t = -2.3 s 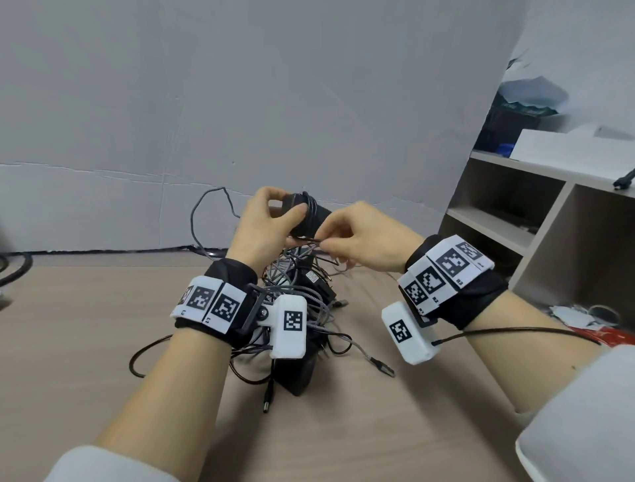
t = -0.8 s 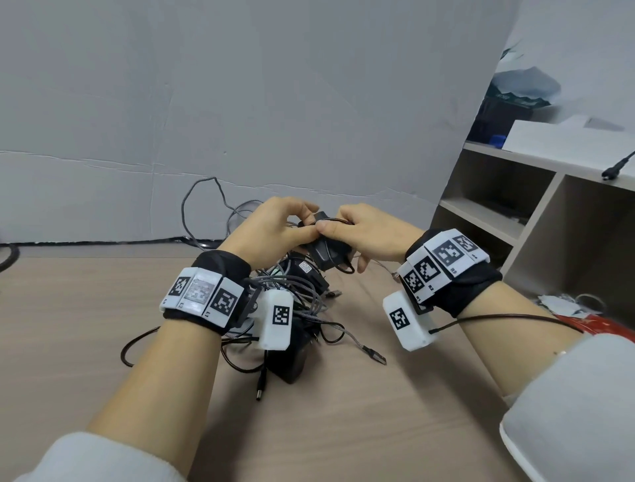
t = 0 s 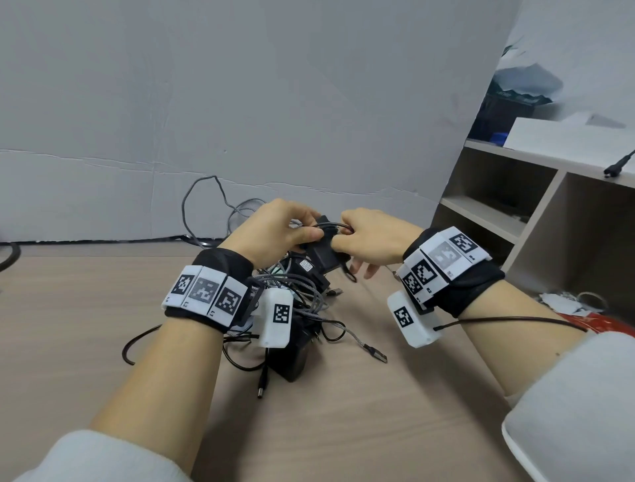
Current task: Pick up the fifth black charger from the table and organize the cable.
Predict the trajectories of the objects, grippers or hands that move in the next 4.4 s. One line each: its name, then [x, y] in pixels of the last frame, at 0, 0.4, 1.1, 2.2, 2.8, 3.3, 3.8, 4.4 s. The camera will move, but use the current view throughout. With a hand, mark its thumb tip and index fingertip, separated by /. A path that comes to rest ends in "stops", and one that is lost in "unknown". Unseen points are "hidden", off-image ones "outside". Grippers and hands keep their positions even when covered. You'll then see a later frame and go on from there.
black charger with cable: [324, 248] [323, 248] [331, 244] [322, 234] [314, 227] [333, 218] [334, 238] [348, 239]
left hand: [319, 232]/[312, 240] [313, 232]/[312, 239] [322, 221]/[318, 225] [322, 215]/[304, 221] [315, 211]/[305, 216] [328, 203]/[316, 195] [319, 219]/[325, 214] [329, 230]/[344, 209]
right hand: [332, 239]/[343, 243] [335, 211]/[344, 214] [324, 202]/[338, 208] [313, 227]/[338, 225] [322, 227]/[338, 238] [345, 188]/[348, 198] [340, 202]/[349, 211] [341, 195]/[339, 218]

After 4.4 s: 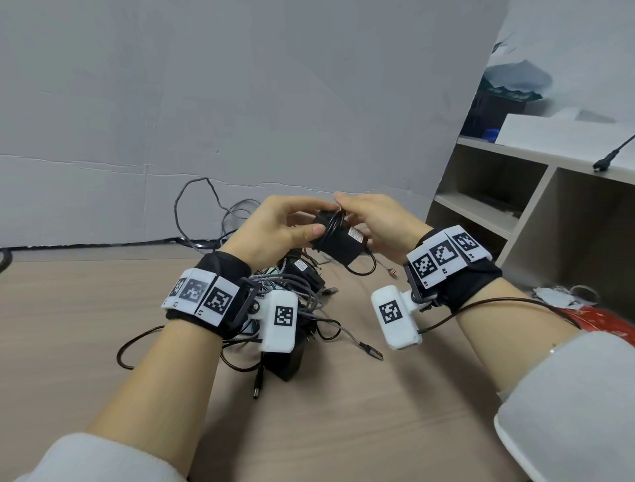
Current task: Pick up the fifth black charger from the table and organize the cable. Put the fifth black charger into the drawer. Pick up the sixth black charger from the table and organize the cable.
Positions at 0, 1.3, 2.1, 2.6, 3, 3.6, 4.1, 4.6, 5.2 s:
black charger with cable: [339, 238] outside outside outside outside hidden hidden hidden hidden
black charger with thin cable: [284, 360] [284, 360] [284, 360] [284, 360] [284, 360] [284, 360] [284, 360] [284, 360] [311, 324]
tangled bunch of cables and chargers: [295, 282] [295, 282] [295, 282] [295, 282] [295, 282] [295, 282] [295, 282] [270, 280] [287, 241]
left hand: [321, 229]/[336, 208] outside/[626, 383] outside outside outside [549, 255]/[539, 281] [280, 234]/[250, 211] [250, 281]/[253, 260] [267, 167]/[273, 178]
right hand: [332, 194]/[331, 217] outside outside outside outside [581, 315]/[581, 318] [317, 250]/[318, 230] [296, 267]/[292, 245] [283, 201]/[310, 168]

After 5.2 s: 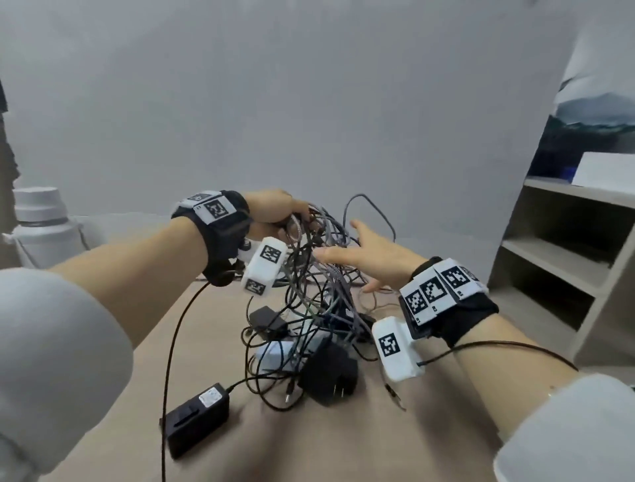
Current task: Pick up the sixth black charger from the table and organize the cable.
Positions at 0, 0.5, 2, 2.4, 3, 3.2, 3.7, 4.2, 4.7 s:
black charger with thin cable: [325, 373] [322, 337] [372, 281] [355, 295] [360, 300] [345, 299] [291, 283] [336, 305] [332, 289]
tangled bunch of cables and chargers: [317, 288] [306, 265] [321, 272] [321, 287] [348, 291] [362, 296] [351, 290] [346, 303] [346, 303]
left hand: [306, 221]/[311, 230] [291, 178]/[303, 192] [289, 214]/[300, 215] [283, 255]/[291, 250] [380, 277]/[361, 277] [354, 276]/[365, 277] [300, 243]/[315, 248] [349, 238]/[340, 239] [340, 201]/[321, 204]
right hand: [312, 252]/[347, 220] [328, 283]/[331, 247] [370, 221]/[370, 224] [363, 238]/[365, 238] [374, 243]/[373, 243] [382, 244]/[383, 245] [380, 249]/[393, 248] [377, 241]/[377, 232] [349, 268]/[348, 280]

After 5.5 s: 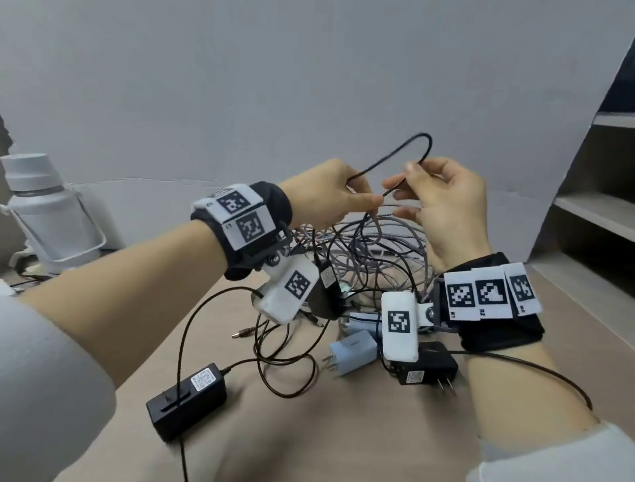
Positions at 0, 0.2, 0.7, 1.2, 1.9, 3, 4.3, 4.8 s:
black charger with thin cable: [325, 290] [310, 290] [313, 294] [310, 283] [326, 290] [371, 251] [373, 254] [294, 247]
left hand: [382, 199]/[366, 216] [366, 187]/[355, 200] [356, 188]/[347, 200] [314, 158]/[307, 156] [357, 150]/[363, 171] [397, 66]/[404, 88] [385, 49]/[400, 72] [282, 100]/[297, 108]
right hand: [411, 164]/[409, 167] [368, 194]/[372, 184] [349, 221]/[361, 215] [394, 185]/[384, 189] [402, 181]/[426, 185] [450, 65]/[487, 65] [403, 204]/[409, 216] [486, 244]/[496, 252]

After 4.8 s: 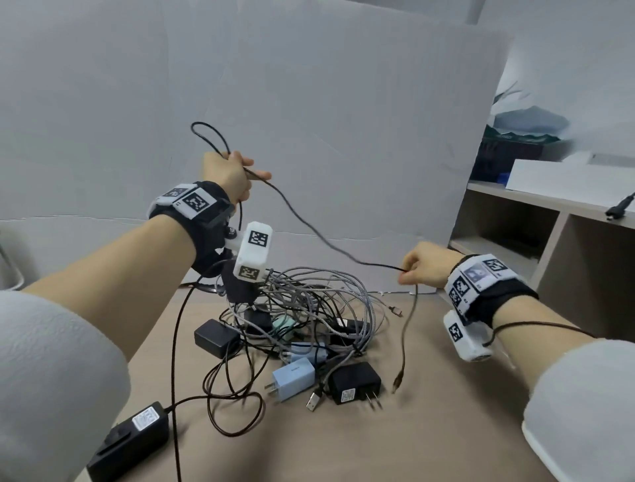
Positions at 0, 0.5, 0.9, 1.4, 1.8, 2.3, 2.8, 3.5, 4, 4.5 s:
black charger with thin cable: [239, 282] [287, 301] [249, 359] [271, 331] [280, 316] [290, 279] [275, 247] [283, 263] [292, 273] [302, 273]
left hand: [231, 157]/[244, 165] [320, 165]/[317, 188] [319, 241]/[315, 257] [313, 288]/[306, 278] [298, 311]/[307, 286] [303, 264]/[308, 251] [270, 245]/[270, 244] [283, 261]/[285, 244] [288, 273]/[292, 250] [287, 270]/[300, 258]
right hand: [396, 276]/[403, 283] [379, 225]/[374, 212] [317, 222]/[297, 212] [297, 189]/[299, 200] [336, 183]/[334, 197] [311, 246]/[297, 217] [323, 246]/[325, 253] [310, 247]/[311, 256] [309, 255]/[308, 252] [328, 241]/[329, 247]

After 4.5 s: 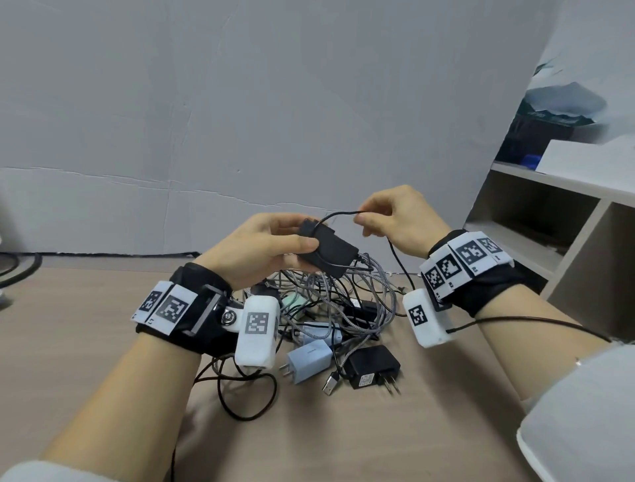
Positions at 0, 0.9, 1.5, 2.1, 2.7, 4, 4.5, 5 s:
black charger with thin cable: [327, 249] [242, 180] [331, 248] [323, 199] [312, 192] [334, 249] [316, 190] [268, 194]
left hand: [314, 246]/[326, 233] [242, 186]/[239, 186] [317, 242]/[325, 229] [305, 199]/[325, 193] [298, 195]/[297, 187] [319, 243]/[330, 229] [297, 200]/[302, 199] [257, 195]/[267, 196]
right hand: [356, 217]/[356, 223] [334, 216]/[330, 224] [343, 203]/[340, 203] [348, 203]/[346, 202] [309, 241]/[322, 262] [350, 193]/[350, 198] [344, 234]/[330, 234] [337, 251]/[327, 244]

